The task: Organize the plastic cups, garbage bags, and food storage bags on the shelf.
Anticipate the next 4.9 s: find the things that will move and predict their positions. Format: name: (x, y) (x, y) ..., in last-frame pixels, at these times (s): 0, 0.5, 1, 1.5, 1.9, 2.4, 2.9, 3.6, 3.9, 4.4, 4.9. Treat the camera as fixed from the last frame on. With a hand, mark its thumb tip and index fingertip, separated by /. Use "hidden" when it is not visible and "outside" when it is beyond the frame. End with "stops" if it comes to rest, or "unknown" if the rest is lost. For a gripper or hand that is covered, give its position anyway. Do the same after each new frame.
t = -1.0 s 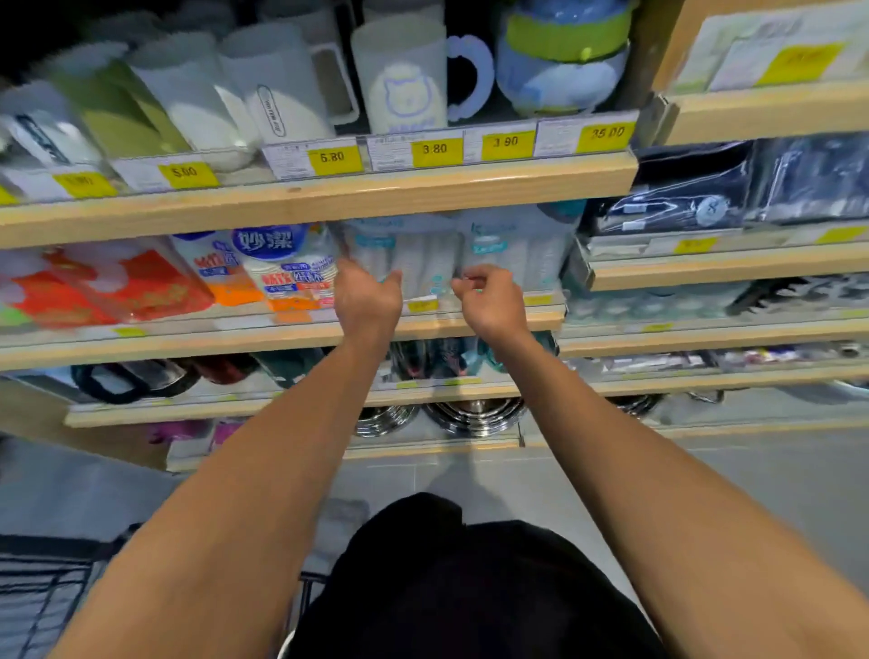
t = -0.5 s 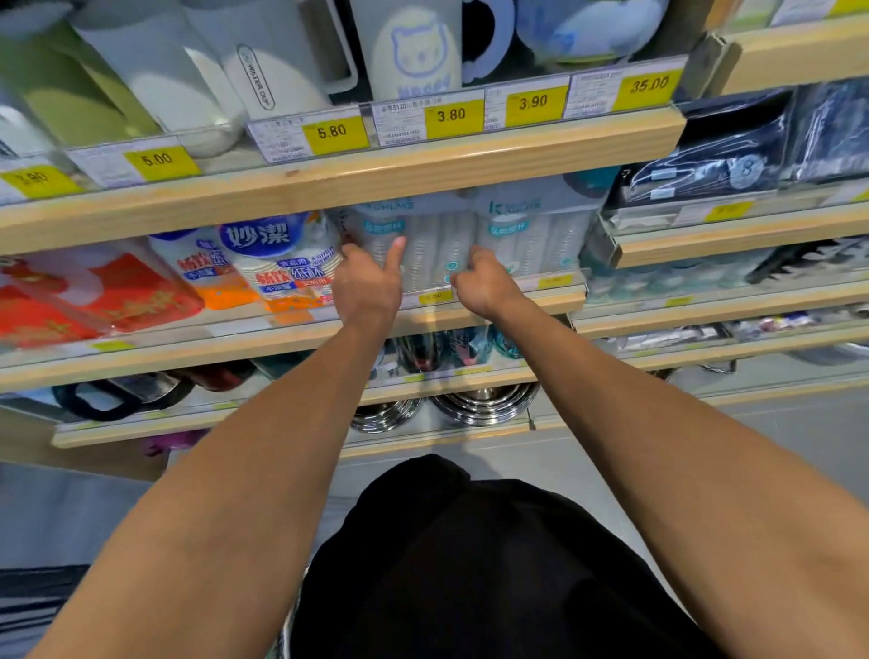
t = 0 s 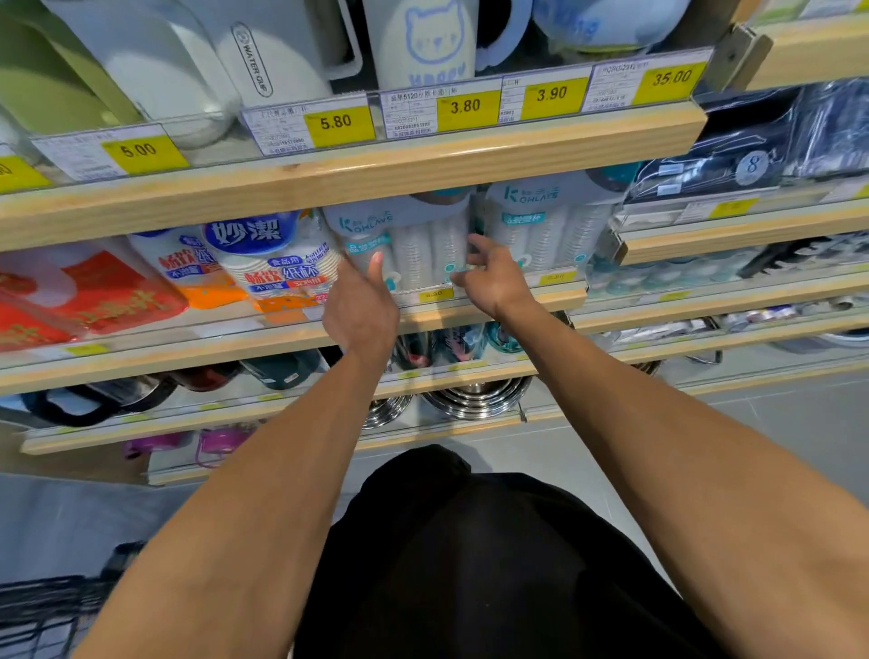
pack of clear plastic cups: (550, 224) (550, 224) (538, 222) (535, 220) (517, 228) (517, 228) (517, 228) (517, 228) (517, 228) hidden hidden
pack of black garbage bags: (713, 152) (713, 152) (713, 152) (713, 152) (702, 149) (658, 161) (658, 156) (591, 181) stops
pack of gray garbage bag rolls: (831, 129) (831, 129) (831, 129) (831, 129) (831, 129) (831, 129) (831, 129) outside outside stops
left hand: (374, 250)/(358, 275) (480, 250)/(486, 261) (520, 258)/(493, 245) (561, 244)/(553, 249) (710, 182)/(685, 173) (686, 201)/(654, 206) (783, 170)/(789, 156) (852, 147)/(809, 165) outside outside outside
right hand: (453, 275)/(472, 240) (527, 267)/(517, 260) (551, 259)/(584, 215) (582, 249)/(594, 221) (775, 175)/(783, 154) (767, 181)/(753, 196) (866, 147)/(845, 152) outside outside outside outside

